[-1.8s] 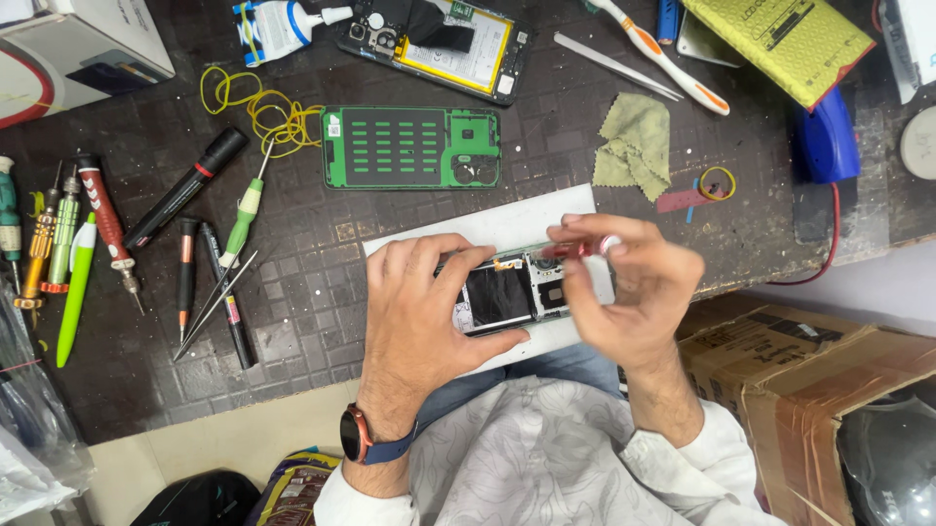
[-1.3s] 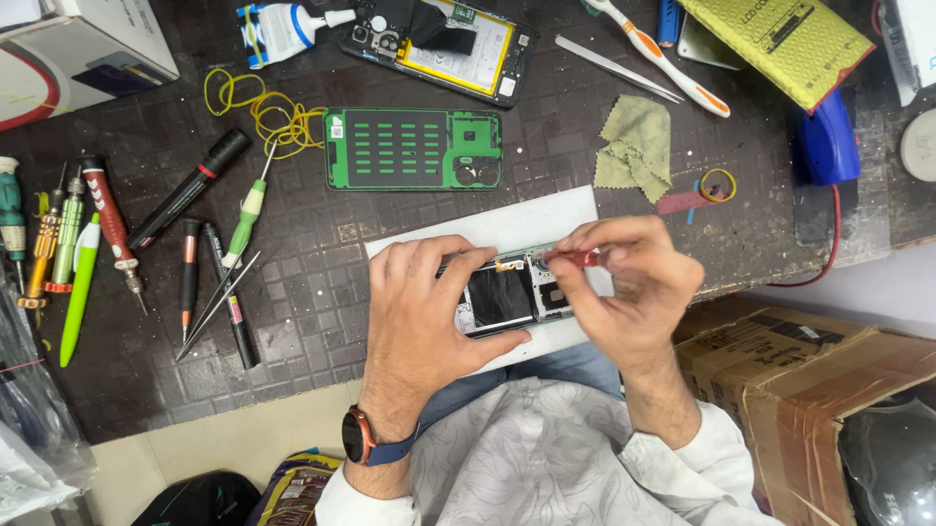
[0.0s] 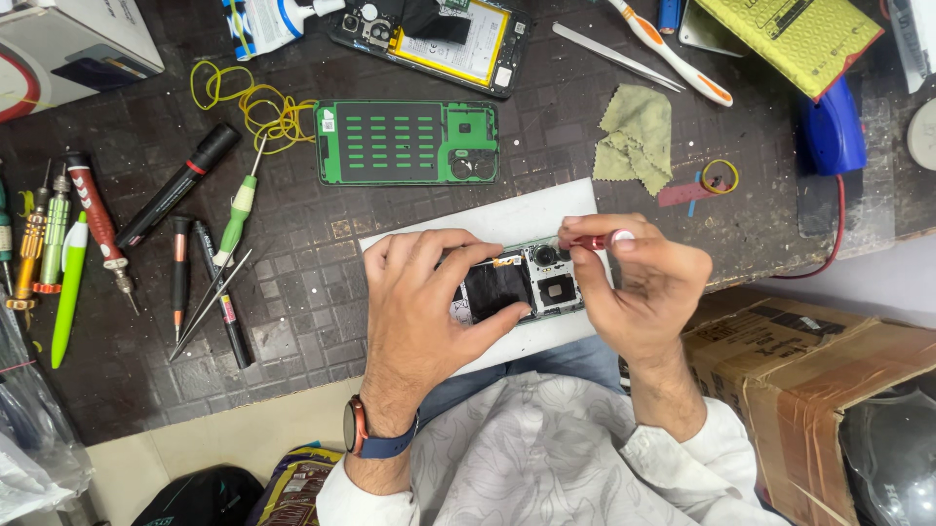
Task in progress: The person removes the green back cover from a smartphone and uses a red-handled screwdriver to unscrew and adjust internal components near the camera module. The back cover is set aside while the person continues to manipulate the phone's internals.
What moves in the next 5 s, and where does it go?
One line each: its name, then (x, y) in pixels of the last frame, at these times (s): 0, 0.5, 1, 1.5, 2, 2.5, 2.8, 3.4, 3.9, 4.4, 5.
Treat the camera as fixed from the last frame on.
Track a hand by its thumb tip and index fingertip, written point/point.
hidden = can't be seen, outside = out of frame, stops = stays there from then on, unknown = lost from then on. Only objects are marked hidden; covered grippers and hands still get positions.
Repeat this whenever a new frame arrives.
red metal precision screwdriver: (595, 243) (613, 240) (604, 230) (602, 234) (607, 238) (601, 236) (603, 236) (602, 238) (603, 238) (610, 224) (665, 236)
left hand: (521, 314)/(491, 254) (518, 307)/(493, 254) (519, 310)/(491, 254) (523, 312)/(493, 251) (524, 314)/(494, 252) (523, 314)/(493, 253) (522, 313)/(492, 252) (520, 313)/(492, 253) (520, 314)/(492, 254) (521, 311)/(493, 253) (536, 296)/(504, 245)
right hand: (579, 252)/(632, 239) (592, 244)/(666, 230) (591, 241)/(649, 220) (588, 246)/(646, 220) (599, 239)/(658, 220) (588, 241)/(648, 223) (592, 245)/(656, 222) (598, 240)/(656, 228) (595, 248)/(656, 228) (600, 232)/(661, 212) (668, 236)/(749, 229)

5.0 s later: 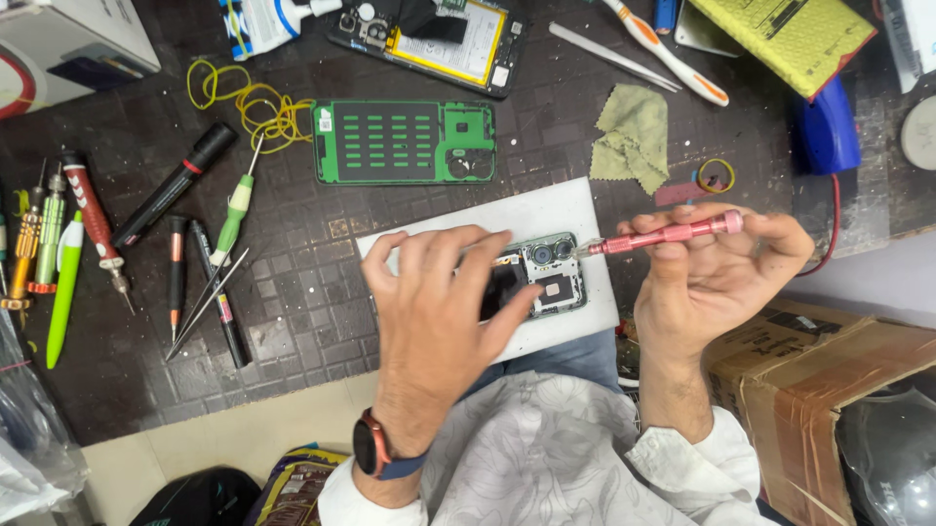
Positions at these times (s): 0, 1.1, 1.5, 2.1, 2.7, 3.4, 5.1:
red metal precision screwdriver: (661, 235) (641, 245) (620, 258) (632, 242) (631, 239) (633, 238) (636, 228)
left hand: (533, 295)/(501, 244) (419, 163)/(414, 138) (433, 212)/(407, 184) (448, 232)/(443, 227) (449, 238)/(444, 235) stops
right hand: (664, 235)/(744, 228) (641, 244)/(706, 249) (596, 260)/(646, 265) (610, 238)/(679, 229) (617, 240)/(682, 231) (619, 236)/(684, 229) (619, 229)/(691, 215)

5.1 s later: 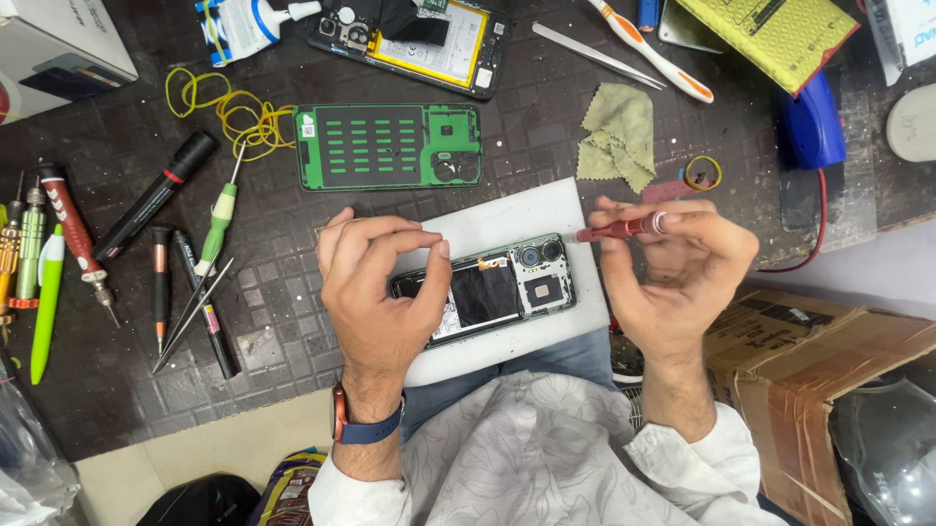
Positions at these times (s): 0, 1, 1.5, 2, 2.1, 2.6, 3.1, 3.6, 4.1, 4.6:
red metal precision screwdriver: (623, 228) (621, 229) (618, 234) (627, 221) (630, 219) (649, 229) (635, 250) (615, 274) (628, 261) (615, 267)
left hand: (439, 245)/(432, 243) (439, 245)/(432, 243) (439, 245)/(432, 243) (439, 245)/(432, 243) (439, 244)/(432, 242) (459, 256)/(444, 249) (452, 252)/(442, 250) stops
right hand: (606, 229)/(677, 214) (604, 229)/(676, 217) (594, 235)/(671, 225) (604, 226)/(677, 208) (615, 223)/(685, 208) (643, 226)/(724, 218) (624, 249)/(693, 241) (591, 279)/(648, 277) (609, 260)/(683, 251) (600, 276)/(664, 265)

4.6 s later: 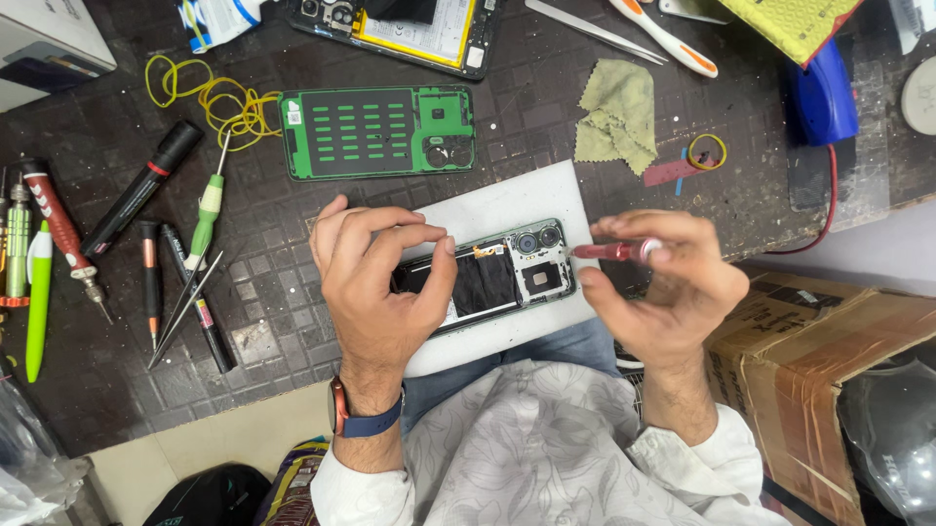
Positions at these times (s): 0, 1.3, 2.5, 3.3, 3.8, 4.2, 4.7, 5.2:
red metal precision screwdriver: (614, 251) (602, 267) (609, 255) (595, 271) (508, 286) (498, 290) (482, 312) (486, 310)
opened green smartphone with black battery: (483, 276) (485, 277) (486, 277) (505, 269) (516, 269) stops
white foam pad: (483, 267) (474, 268) (474, 269) (496, 264) (507, 259) stops
left hand: (444, 239)/(436, 240) (490, 291)/(483, 266) (490, 297)/(475, 260) (482, 328)/(407, 256) (496, 331)/(418, 256) (498, 326)/(419, 256) (487, 327)/(421, 258) (491, 322)/(420, 259)
right hand: (599, 261)/(664, 248) (592, 271)/(666, 258) (608, 254)/(683, 241) (595, 273)/(672, 262) (504, 301)/(551, 271) (493, 304)/(528, 275) (473, 313)/(491, 303) (474, 321)/(491, 311)

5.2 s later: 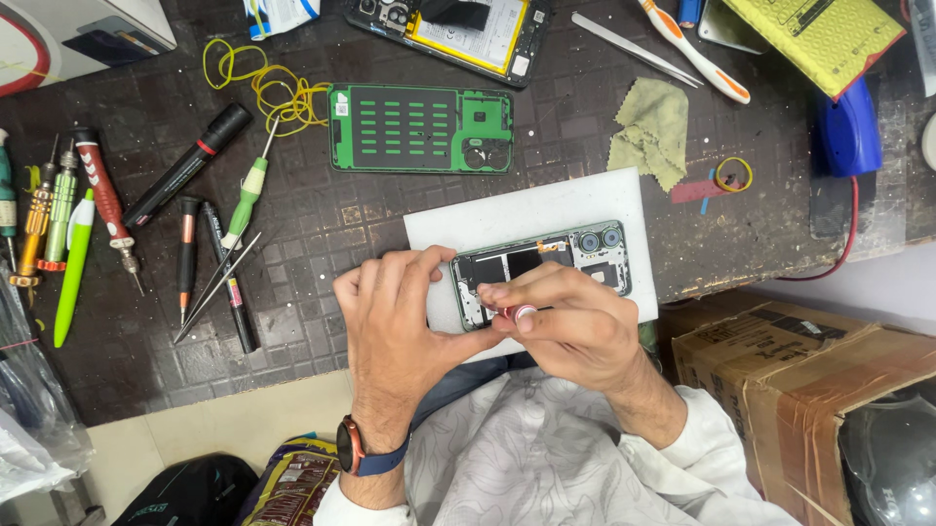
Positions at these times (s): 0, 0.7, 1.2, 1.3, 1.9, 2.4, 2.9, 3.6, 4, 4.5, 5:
red metal precision screwdriver: (512, 311) (506, 299) (487, 305) (486, 312) (488, 303) (476, 315) (486, 307) (491, 310) (516, 264) (533, 248) (536, 249)
opened green smartphone with black battery: (541, 276) (539, 275) (532, 277) (532, 277) (530, 278) (519, 281) stops
white foam pad: (532, 266) (532, 267) (525, 269) (524, 270) (522, 271) stops
left hand: (511, 325)/(447, 258) (504, 325)/(446, 257) (490, 328)/(438, 258) (485, 326)/(436, 256) (482, 330)/(435, 261) (464, 333)/(423, 268) (476, 326)/(429, 260) (480, 329)/(430, 257) (484, 332)/(433, 255) (459, 304)/(450, 298) (461, 304)/(444, 294)
right hand: (497, 322)/(519, 312) (488, 310)/(525, 292) (481, 318)/(501, 298) (480, 328)/(504, 310) (483, 314)/(499, 298) (458, 338)/(479, 317) (481, 313)/(493, 308) (477, 326)/(506, 310) (518, 270)/(574, 222) (538, 252)/(588, 201) (538, 250)/(588, 199)

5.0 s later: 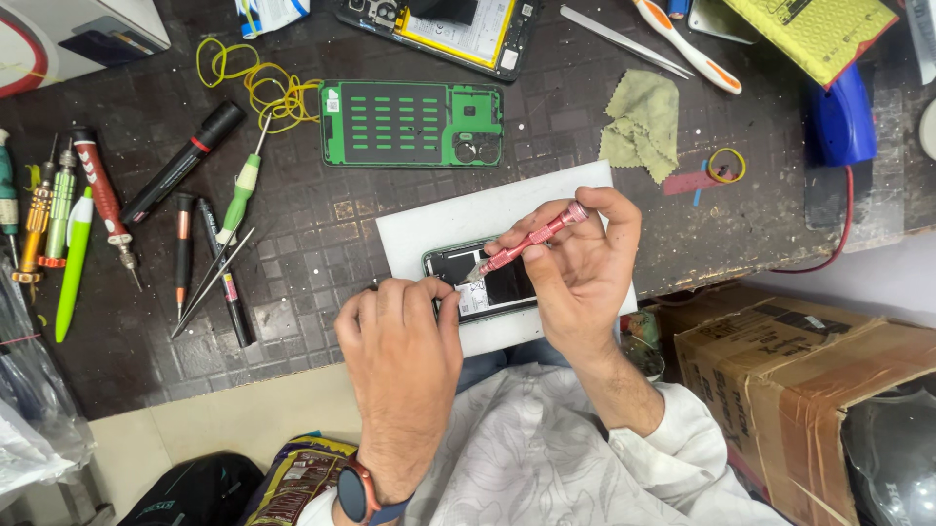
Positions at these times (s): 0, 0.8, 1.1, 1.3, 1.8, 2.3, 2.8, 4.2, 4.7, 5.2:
red metal precision screwdriver: (528, 243) (495, 281) (493, 286) (487, 298) (487, 307) (464, 336) stops
left hand: (455, 298)/(438, 288) (394, 149)/(382, 140) (408, 228)/(394, 222) (413, 239)/(399, 234) (424, 243)/(411, 236) (424, 242)/(411, 235) (423, 242)/(410, 235) (419, 355)/(415, 367) (411, 371)/(412, 365) (417, 360)/(423, 360)
right hand: (530, 244)/(579, 191) (493, 296)/(530, 255) (487, 306)/(518, 265) (484, 309)/(503, 282) (483, 311)/(501, 290) (456, 351)/(467, 338) (465, 338)/(468, 340) (463, 336)/(484, 338) (459, 340)/(479, 336) (458, 345)/(477, 342)

